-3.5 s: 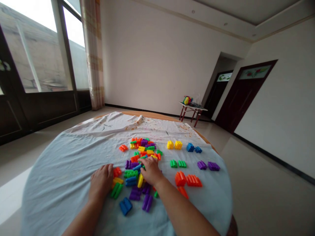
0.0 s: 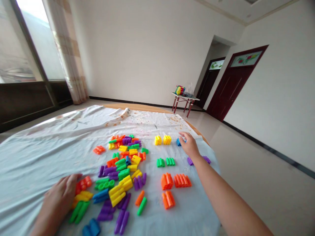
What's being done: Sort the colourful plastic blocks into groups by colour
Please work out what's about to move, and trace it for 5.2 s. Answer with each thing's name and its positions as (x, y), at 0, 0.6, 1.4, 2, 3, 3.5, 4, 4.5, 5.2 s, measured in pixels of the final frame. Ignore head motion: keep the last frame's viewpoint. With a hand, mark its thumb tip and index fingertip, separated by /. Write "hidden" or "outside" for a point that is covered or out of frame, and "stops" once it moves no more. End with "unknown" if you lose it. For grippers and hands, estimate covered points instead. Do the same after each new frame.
yellow plastic block: (117, 195) (117, 197) (115, 202) (114, 206) (168, 149) (167, 149) (166, 150) stops
yellow plastic block: (126, 184) (126, 184) (126, 184) (126, 184) (126, 184) (126, 184) (126, 184) (123, 188) (120, 190)
right hand: (179, 138)/(177, 134) (113, 211)/(110, 193) (115, 216)/(113, 204) (114, 223)/(114, 195) (172, 151)/(169, 147) (170, 151)/(168, 149) (155, 154)/(153, 151) (125, 190)/(122, 182) (125, 190)/(124, 182)

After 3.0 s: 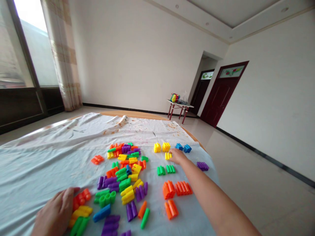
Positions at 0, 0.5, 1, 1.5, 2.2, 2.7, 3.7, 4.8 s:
yellow plastic block: (127, 195) (127, 195) (127, 195) (126, 198) (125, 199) (159, 154) (159, 157) (159, 157)
yellow plastic block: (136, 168) (136, 168) (136, 168) (136, 168) (136, 168) (136, 168) (136, 168) (128, 181)
right hand: (172, 158)/(169, 154) (170, 158)/(168, 156) (157, 161)/(155, 158) (129, 201)/(124, 193) (129, 200)/(127, 191) (161, 155)/(161, 154) (134, 162)/(138, 158) (133, 175)/(130, 169)

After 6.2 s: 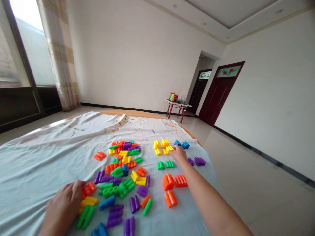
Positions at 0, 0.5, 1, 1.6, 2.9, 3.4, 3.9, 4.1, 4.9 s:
green plastic block: (110, 191) (110, 191) (110, 191) (110, 191) (112, 198) (150, 168) (170, 161) (170, 162) (169, 165)
green plastic block: (126, 187) (126, 187) (126, 187) (126, 187) (126, 187) (126, 187) (126, 187) (126, 187) (118, 197)
right hand: (170, 151)/(171, 148) (167, 152)/(169, 150) (139, 171)/(137, 167) (129, 184)/(129, 183) (120, 204)/(116, 200) (155, 176)/(149, 165) (175, 165)/(169, 158) (176, 165)/(168, 159) (126, 200)/(118, 190)

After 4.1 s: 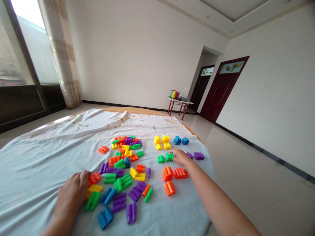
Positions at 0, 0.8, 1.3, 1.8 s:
green plastic block: (123, 182) (122, 185) (129, 185) (129, 191)
right hand: (175, 159)/(168, 153) (128, 188)/(121, 180) (123, 198)/(128, 181) (132, 194)/(122, 188)

